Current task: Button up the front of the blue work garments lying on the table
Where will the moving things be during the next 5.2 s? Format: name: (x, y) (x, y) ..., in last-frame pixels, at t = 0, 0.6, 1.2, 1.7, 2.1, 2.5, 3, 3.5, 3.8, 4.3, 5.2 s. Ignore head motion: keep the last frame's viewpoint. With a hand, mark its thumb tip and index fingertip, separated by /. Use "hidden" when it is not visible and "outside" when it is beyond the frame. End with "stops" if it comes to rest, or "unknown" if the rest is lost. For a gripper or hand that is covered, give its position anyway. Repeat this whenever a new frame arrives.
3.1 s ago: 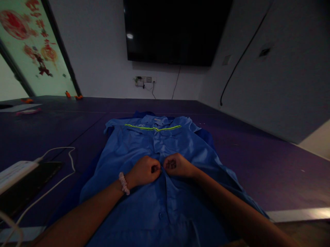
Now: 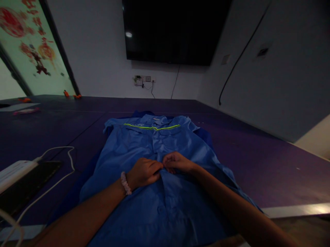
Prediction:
light blue work shirt with thin neon stripe: (159, 152) (159, 152) (159, 159) (160, 160) stops
left hand: (159, 172)/(162, 171) (163, 176)/(162, 176) (157, 212)/(156, 212) (156, 216)/(162, 219) (163, 210)/(167, 216) (162, 210)/(167, 219) (164, 209)/(171, 212) (163, 209)/(169, 216) (160, 208)/(168, 209) (160, 210)/(170, 208) (165, 211)/(168, 208)
right hand: (163, 166)/(164, 168) (161, 167)/(169, 169) (171, 203)/(175, 206) (169, 224)/(164, 201) (176, 204)/(179, 219) (172, 213)/(169, 217) (172, 206)/(172, 212) (180, 205)/(173, 216) (172, 211)/(169, 217) (177, 215)/(173, 219) (171, 213)/(172, 218)

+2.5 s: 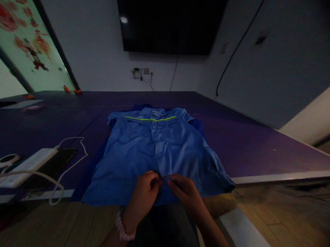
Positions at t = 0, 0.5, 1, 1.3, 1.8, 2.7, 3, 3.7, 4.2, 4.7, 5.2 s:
left hand: (159, 181)/(163, 187) (161, 179)/(166, 181) (160, 180)/(164, 184) (157, 180)/(164, 180) (157, 181)/(165, 180) (161, 181)/(164, 180) (161, 180)/(162, 178) (163, 181)/(162, 180) (160, 181)/(160, 176) (160, 180)/(161, 175) (161, 181)/(164, 173)
right hand: (167, 182)/(164, 186) (167, 177)/(167, 182) (173, 176)/(168, 185) (167, 182)/(165, 186) (170, 184)/(168, 186) (166, 183)/(167, 186) (167, 182)/(166, 186) (168, 185)/(164, 188) (166, 186)/(162, 187) (167, 184)/(162, 187) (165, 177)/(167, 184)

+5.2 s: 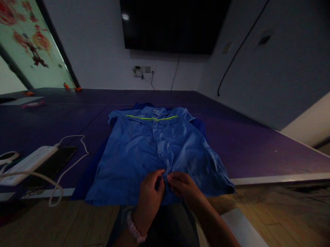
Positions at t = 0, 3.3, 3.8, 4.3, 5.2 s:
light blue work shirt with thin neon stripe: (160, 146) hidden (253, 134) (231, 128) (231, 128)
dark blue work jacket with double neon stripe: (200, 126) (200, 126) (200, 126) (200, 126) (150, 128)
left hand: (162, 181)/(166, 173) (182, 108)/(183, 104) (152, 122)/(150, 118) (152, 123)/(148, 120) (145, 117)/(144, 116)

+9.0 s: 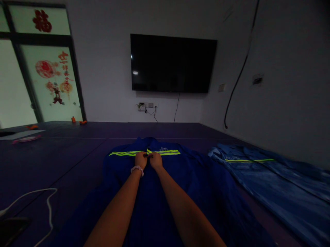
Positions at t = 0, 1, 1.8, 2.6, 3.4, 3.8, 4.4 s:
dark blue work jacket with double neon stripe: (147, 187) (148, 186) (146, 193) (147, 191) (146, 195) stops
left hand: (149, 156)/(147, 154) (149, 154)/(148, 153) (149, 157)/(148, 159) (145, 170)/(146, 174) stops
right hand: (152, 158)/(147, 157) (151, 159)/(147, 157) (150, 174)/(146, 172) (149, 174)/(146, 172) stops

